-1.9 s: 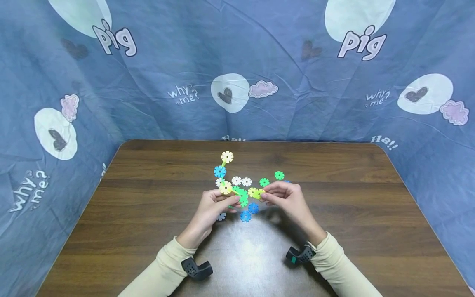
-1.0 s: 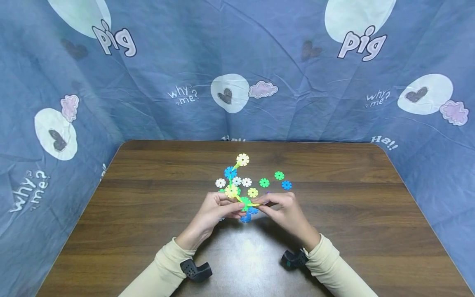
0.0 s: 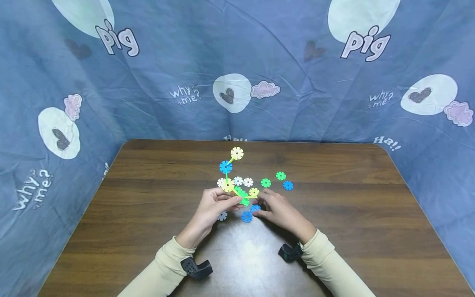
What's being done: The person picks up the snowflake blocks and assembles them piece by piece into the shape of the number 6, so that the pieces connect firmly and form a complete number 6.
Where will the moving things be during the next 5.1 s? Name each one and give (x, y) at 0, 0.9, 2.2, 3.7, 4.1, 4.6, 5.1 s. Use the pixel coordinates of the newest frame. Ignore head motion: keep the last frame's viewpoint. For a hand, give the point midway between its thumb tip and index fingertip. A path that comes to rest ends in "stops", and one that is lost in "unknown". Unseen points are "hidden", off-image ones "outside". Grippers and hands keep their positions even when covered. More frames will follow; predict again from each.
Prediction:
multicolored snowflake block chain: (227, 185) (228, 185) (236, 179) (224, 166) (225, 166) stops
yellow snowflake block: (251, 197) (251, 197) (248, 201) (233, 190) stops
light blue snowflake block: (255, 210) (263, 197) (256, 205) (241, 195) (242, 196) stops
dark blue snowflake block: hidden hidden hidden (272, 196) (270, 199) (255, 196) (253, 198)
right hand: (247, 208) (256, 196) (251, 205) (262, 195) (262, 198) (250, 195) (248, 199)

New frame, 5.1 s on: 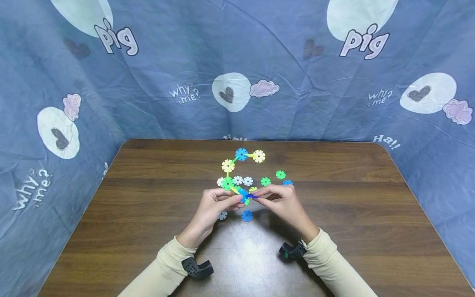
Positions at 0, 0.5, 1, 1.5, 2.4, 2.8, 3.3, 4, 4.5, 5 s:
multicolored snowflake block chain: (228, 166) (227, 166) (213, 171) (216, 172) (230, 170) (224, 166) (222, 166) (222, 165) stops
light blue snowflake block: (247, 215) (247, 215) (247, 215) (247, 215) (247, 215) (247, 215) (250, 216) (263, 220) (265, 222) (264, 225)
right hand: (247, 197) (248, 196) (248, 197) (247, 196) (248, 199) (242, 203) (240, 217) (250, 218) stops

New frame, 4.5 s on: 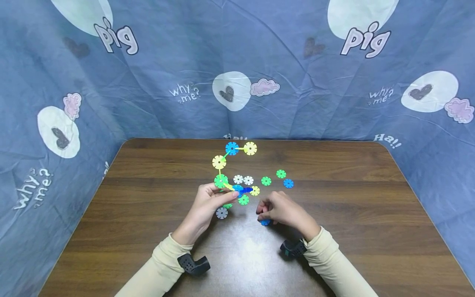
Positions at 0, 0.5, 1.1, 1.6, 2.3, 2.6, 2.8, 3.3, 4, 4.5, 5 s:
yellow snowflake block: (229, 186) (230, 187) (230, 185) (228, 184) (230, 186) (230, 185) (231, 184) (223, 186) (218, 181) (218, 181) (224, 183)
light blue snowflake block: (238, 191) (239, 191) (239, 190) (237, 189) (238, 193) (238, 192) (239, 191) (228, 193) (224, 188) (224, 187) (229, 190)
dark blue snowflake block: (246, 190) (247, 190) (247, 190) (245, 189) (247, 195) (247, 193) (247, 191) (238, 195) (233, 190) (232, 190) (238, 194)
light blue snowflake block: (265, 221) (265, 224) (262, 224) (260, 190) (255, 195) (255, 194) (255, 193) (247, 194) (242, 192) (241, 191) (246, 197)
green snowflake block: (266, 181) (266, 181) (266, 181) (266, 181) (266, 181) (266, 181) (266, 181) (266, 181) (266, 181) (264, 185) (261, 191)
left hand: (229, 192) (230, 192) (230, 192) (229, 190) (231, 194) (230, 192) (230, 192) (240, 196) (235, 194) (234, 193) (239, 198)
right hand: (252, 217) (253, 219) (252, 219) (255, 187) (250, 194) (249, 192) (249, 191) (241, 195) (259, 181) (257, 185) (255, 191)

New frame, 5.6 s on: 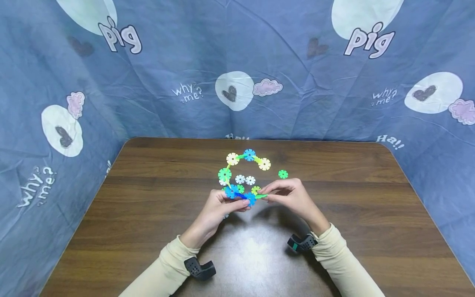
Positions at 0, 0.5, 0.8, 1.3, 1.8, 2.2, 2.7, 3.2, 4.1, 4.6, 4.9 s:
multicolored snowflake block chain: (232, 158) (235, 158) (231, 156) (226, 154) (225, 154) (226, 154) (229, 155) (233, 157) (250, 144) (246, 149) (237, 143)
yellow snowflake block: (228, 184) (228, 185) (227, 182) (223, 180) (222, 180) (223, 180) (225, 180) (227, 182) (230, 156) (225, 155) (217, 151)
light blue snowflake block: (232, 191) (231, 193) (231, 190) (228, 188) (227, 187) (227, 188) (229, 188) (231, 190) (227, 164) (221, 163) (213, 158)
dark blue snowflake block: (240, 196) (240, 198) (240, 194) (237, 192) (236, 191) (236, 191) (237, 193) (239, 195) (230, 174) (223, 171) (216, 166)
light blue snowflake block: (249, 199) (249, 201) (249, 197) (246, 194) (246, 194) (246, 194) (246, 195) (247, 199) (233, 182) (226, 179) (218, 174)
green snowflake block: (260, 196) (258, 200) (258, 195) (255, 191) (254, 190) (255, 191) (256, 193) (256, 195) (242, 186) (234, 184) (227, 179)
yellow snowflake block: (256, 191) (256, 191) (257, 191) (259, 193) (260, 194) (268, 186) (265, 189) (264, 192) (252, 189) (243, 188) (236, 183)
left hand: (242, 200) (242, 200) (242, 198) (238, 196) (237, 195) (238, 195) (239, 196) (241, 198) (236, 191) (232, 189) (226, 184)
right hand: (257, 196) (253, 198) (250, 193) (249, 191) (252, 193) (257, 184) (255, 186) (253, 188) (244, 190) (240, 188) (258, 179)

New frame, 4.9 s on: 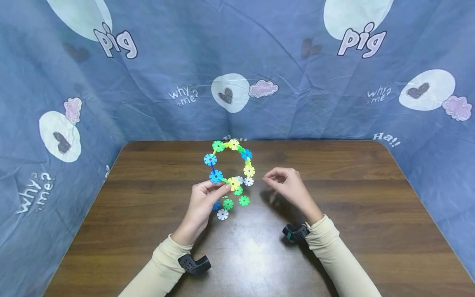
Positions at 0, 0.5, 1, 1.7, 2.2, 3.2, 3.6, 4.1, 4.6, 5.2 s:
multicolored snowflake block chain: (234, 144) (237, 147) (240, 149) (251, 155) (253, 157) (254, 156) (252, 150) (241, 144) (241, 144) (246, 147)
yellow snowflake block: (214, 153) (217, 154) (219, 155) (229, 160) (232, 161) (231, 161) (228, 158) (218, 153) (217, 153) (223, 156)
light blue snowflake block: (210, 159) (213, 161) (216, 163) (224, 165) (227, 166) (225, 168) (222, 166) (213, 161) (213, 161) (218, 164)
dark blue snowflake block: (213, 167) (215, 169) (218, 171) (225, 175) (228, 175) (226, 178) (224, 176) (215, 171) (215, 170) (220, 173)
light blue snowflake block: (216, 176) (218, 177) (221, 178) (227, 183) (228, 183) (227, 187) (225, 185) (218, 180) (218, 179) (222, 182)
green snowflake block: (225, 181) (227, 183) (229, 184) (236, 188) (237, 190) (235, 193) (233, 190) (226, 184) (226, 184) (231, 188)
yellow snowflake block: (234, 184) (235, 186) (238, 187) (243, 193) (244, 195) (244, 198) (241, 193) (236, 188) (236, 188) (240, 191)
white snowflake block: (249, 181) (249, 181) (263, 197) (256, 192) (254, 194) (251, 200) (250, 194) (245, 187) (245, 187) (249, 190)
green snowflake block: (244, 200) (244, 200) (244, 200) (244, 200) (244, 200) (244, 200) (244, 200) (244, 200) (251, 196) (261, 187)
left hand: (223, 186) (224, 187) (227, 188) (233, 193) (233, 195) (235, 198) (234, 194) (227, 190) (227, 190) (232, 192)
right hand: (255, 180) (243, 182) (254, 197) (249, 193) (249, 195) (246, 199) (246, 192) (239, 200) (246, 197) (255, 188)

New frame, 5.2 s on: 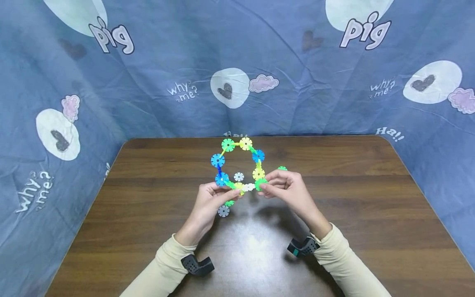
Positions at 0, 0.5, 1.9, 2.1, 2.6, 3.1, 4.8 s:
multicolored snowflake block chain: (246, 144) (248, 147) (263, 146) (258, 142) (258, 144) (260, 145) (253, 141)
yellow snowflake block: (223, 153) (225, 155) (236, 143) (231, 142) (232, 144) (233, 143) (225, 146)
light blue snowflake block: (217, 161) (220, 164) (226, 148) (222, 148) (223, 149) (224, 149) (218, 154)
dark blue snowflake block: (220, 170) (223, 173) (224, 158) (221, 158) (221, 160) (222, 160) (218, 165)
light blue snowflake block: (222, 179) (224, 182) (221, 167) (218, 168) (219, 169) (221, 169) (219, 174)
right hand: (255, 185) (252, 187) (248, 186) (248, 186) (249, 185) (249, 186) (268, 169)

